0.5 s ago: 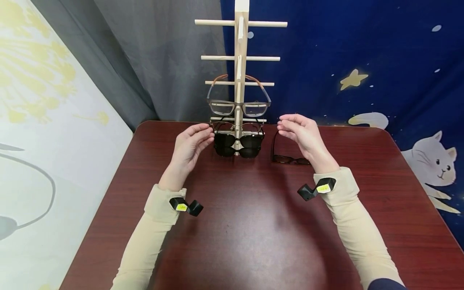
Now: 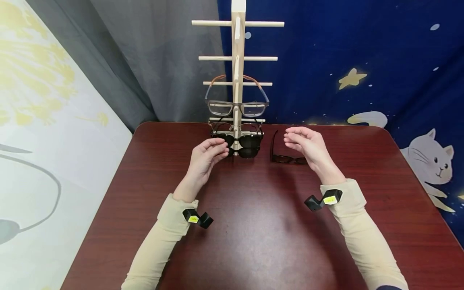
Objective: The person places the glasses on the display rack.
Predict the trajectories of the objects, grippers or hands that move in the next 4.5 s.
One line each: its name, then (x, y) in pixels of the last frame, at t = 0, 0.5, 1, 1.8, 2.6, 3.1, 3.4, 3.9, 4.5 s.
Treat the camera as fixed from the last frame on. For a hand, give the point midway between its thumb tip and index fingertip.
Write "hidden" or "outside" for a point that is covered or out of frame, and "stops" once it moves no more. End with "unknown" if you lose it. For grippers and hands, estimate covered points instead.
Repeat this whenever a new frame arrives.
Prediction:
dark brown sunglasses: (290, 160) (290, 160) (290, 160) (290, 160) (296, 159) (298, 163) (299, 165) (312, 160) (327, 152)
left hand: (221, 144) (252, 158) (269, 161) (269, 150) (271, 152) (272, 154) (274, 154) (284, 148) (295, 131)
right hand: (283, 133) (297, 144) (307, 150) (314, 153) (314, 155) (316, 159) (317, 160) (333, 154) (352, 142)

